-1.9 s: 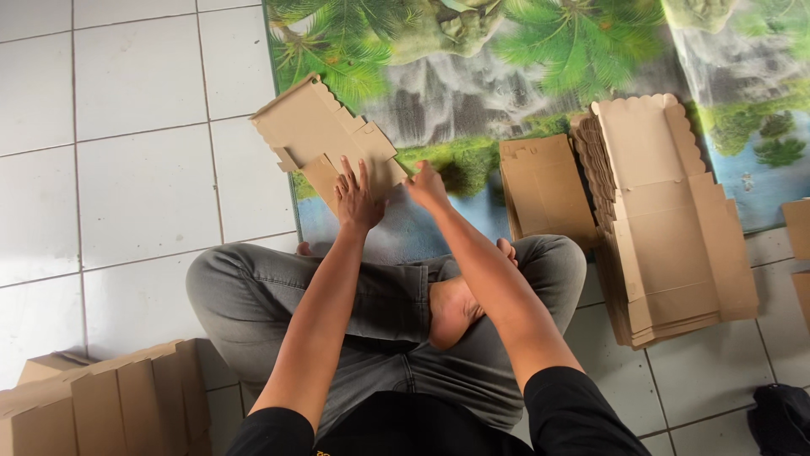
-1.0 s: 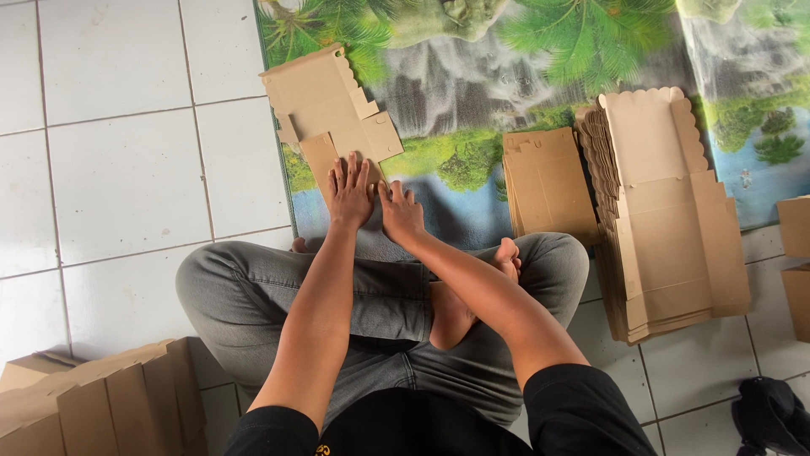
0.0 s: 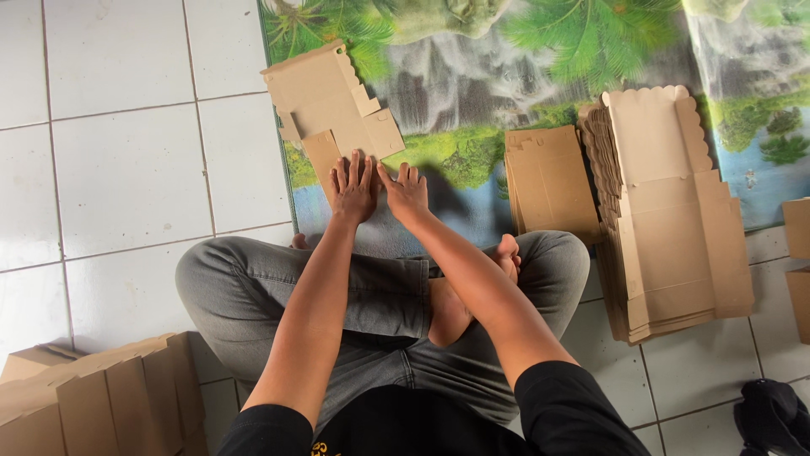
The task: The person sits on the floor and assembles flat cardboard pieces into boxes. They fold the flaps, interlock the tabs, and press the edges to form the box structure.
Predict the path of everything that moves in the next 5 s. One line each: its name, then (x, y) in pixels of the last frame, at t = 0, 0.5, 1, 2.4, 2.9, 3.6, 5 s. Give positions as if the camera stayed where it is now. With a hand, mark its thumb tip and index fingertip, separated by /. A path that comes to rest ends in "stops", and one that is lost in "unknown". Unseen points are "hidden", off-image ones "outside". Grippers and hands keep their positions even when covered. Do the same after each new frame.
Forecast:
brown cardboard box blank with scalloped lid: (333, 122) (341, 128) (347, 138) (340, 141) (341, 139) (343, 142) (357, 164)
left hand: (380, 186)/(368, 159) (381, 187)/(372, 167) (389, 197)/(374, 168) (386, 199)/(371, 161) (393, 196)/(370, 162) (387, 206)/(373, 167) (395, 210)/(374, 162)
right hand: (397, 189)/(380, 165) (391, 187)/(381, 172) (404, 173)/(420, 152) (393, 194)/(384, 167) (388, 161)/(376, 139) (396, 198)/(387, 180) (394, 186)/(400, 170)

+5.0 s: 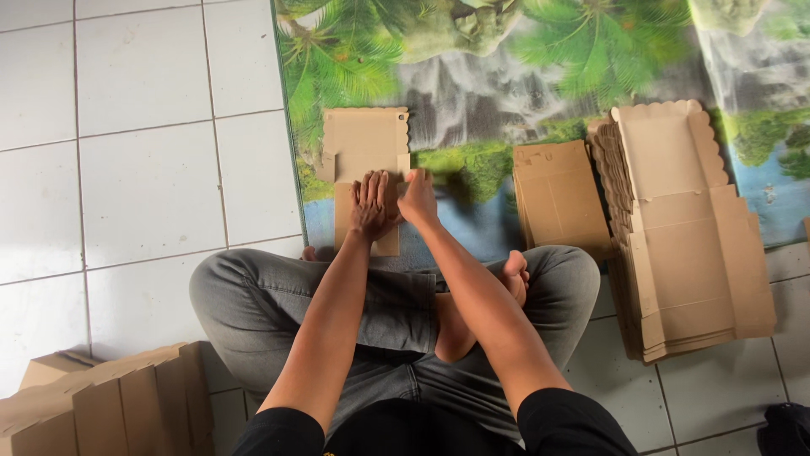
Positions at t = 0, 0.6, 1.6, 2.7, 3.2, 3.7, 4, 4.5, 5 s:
brown cardboard box blank with scalloped lid: (367, 175) (365, 170) (370, 180) (373, 183) (371, 165) (376, 161) (373, 159) stops
left hand: (404, 220)/(384, 173) (398, 220)/(386, 176) (397, 233)/(382, 186) (368, 261)/(357, 219) (346, 215)/(350, 198) (392, 212)/(386, 198) (401, 209)/(396, 202) (399, 204)/(398, 199) (396, 202)/(396, 196)
right hand: (403, 197)/(409, 181) (408, 199)/(395, 174) (411, 194)/(394, 177) (416, 243)/(411, 212) (413, 196)/(420, 182) (407, 199)/(417, 189) (408, 197)/(415, 188) (413, 198)/(416, 187) (406, 204)/(415, 186)

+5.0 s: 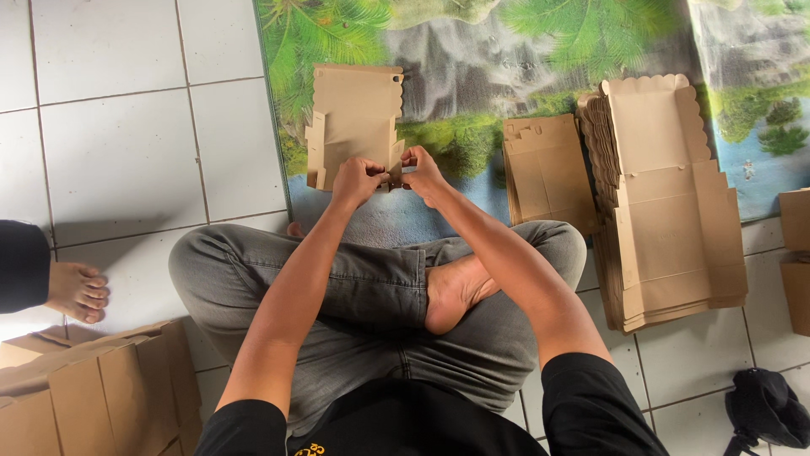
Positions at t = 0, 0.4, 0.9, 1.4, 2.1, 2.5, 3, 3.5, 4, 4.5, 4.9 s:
brown cardboard box blank with scalloped lid: (356, 128) (356, 130) (355, 128) (359, 130) (382, 122) stops
left hand: (384, 176)/(384, 170) (386, 181)/(387, 170) (385, 183)/(386, 173) (396, 178)/(391, 175) (351, 164)/(332, 154) (360, 183)/(354, 171) (372, 173)/(360, 167) (371, 174)/(361, 167) (378, 176)/(355, 165) (381, 177)/(368, 169) (385, 168)/(372, 168)
right hand: (394, 178)/(403, 160) (390, 176)/(405, 159) (393, 178)/(400, 167) (386, 173)/(393, 175) (431, 144)/(438, 138) (375, 175)/(378, 166) (381, 168)/(382, 161) (378, 169)/(378, 165) (384, 172)/(375, 167) stops

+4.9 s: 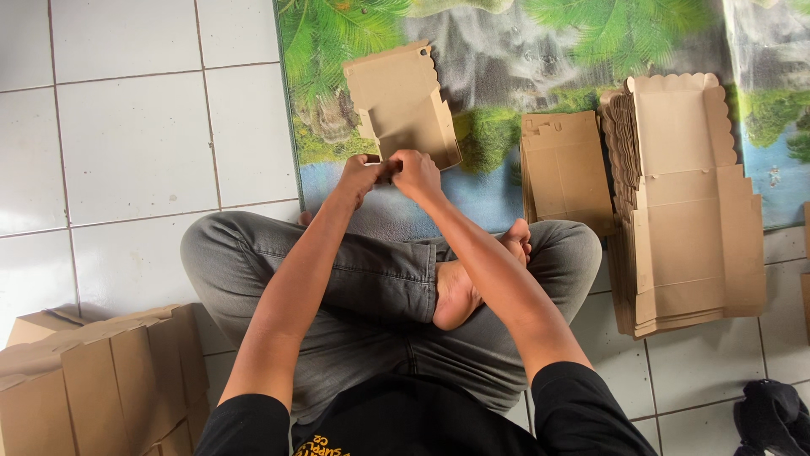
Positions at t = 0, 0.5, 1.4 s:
brown cardboard box blank with scalloped lid: (401, 109) (399, 116) (392, 129)
left hand: (399, 162)/(386, 161) (396, 167)/(379, 164) (356, 163)/(349, 131)
right hand: (396, 169)/(388, 166) (394, 177)/(387, 155) (432, 150)/(429, 123)

